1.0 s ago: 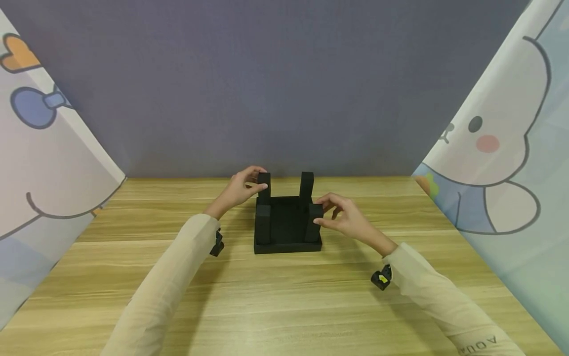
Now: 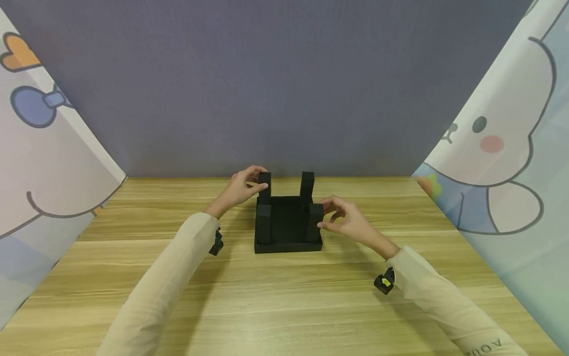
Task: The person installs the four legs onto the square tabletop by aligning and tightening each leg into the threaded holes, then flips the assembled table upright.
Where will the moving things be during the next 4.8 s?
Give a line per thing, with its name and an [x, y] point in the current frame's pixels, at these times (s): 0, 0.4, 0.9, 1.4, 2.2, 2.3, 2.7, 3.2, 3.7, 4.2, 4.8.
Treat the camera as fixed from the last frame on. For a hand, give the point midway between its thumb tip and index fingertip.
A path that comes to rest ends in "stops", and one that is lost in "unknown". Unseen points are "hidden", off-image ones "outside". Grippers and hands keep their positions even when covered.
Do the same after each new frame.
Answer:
black table leg: [314, 222] [314, 222] [314, 222] [314, 221] [314, 221] [314, 221] [314, 220] [316, 219] [317, 209] [319, 203] [318, 195]
left hand: [264, 180] [263, 178] [261, 177] [263, 198] [260, 218] [259, 219] [259, 222] [258, 220] [258, 204] [259, 196] [258, 188]
right hand: [319, 217] [319, 217] [319, 217] [318, 217] [319, 217] [319, 219] [317, 223] [320, 219] [323, 205] [324, 196] [324, 188]

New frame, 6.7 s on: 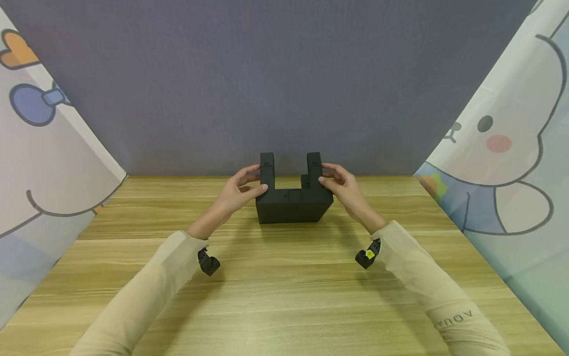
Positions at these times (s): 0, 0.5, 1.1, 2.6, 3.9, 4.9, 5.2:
left hand: [260, 176] [261, 175] [260, 173] [260, 187] [258, 187] [258, 197] [258, 197]
right hand: [321, 171] [322, 171] [325, 182] [324, 184] [323, 180] [322, 198] [322, 199]

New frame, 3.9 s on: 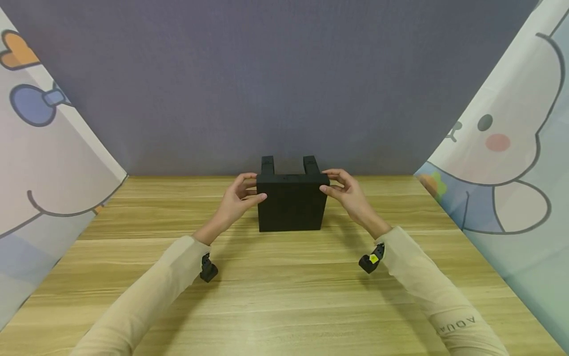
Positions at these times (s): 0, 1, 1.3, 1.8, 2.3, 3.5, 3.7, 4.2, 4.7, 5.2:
black square tabletop with legs: [292, 204] [291, 204] [292, 205] [292, 205] [292, 204] [294, 198] [294, 197] [293, 194] [293, 190] [292, 189]
right hand: [323, 180] [322, 198] [322, 198] [322, 199] [324, 197] [327, 185] stops

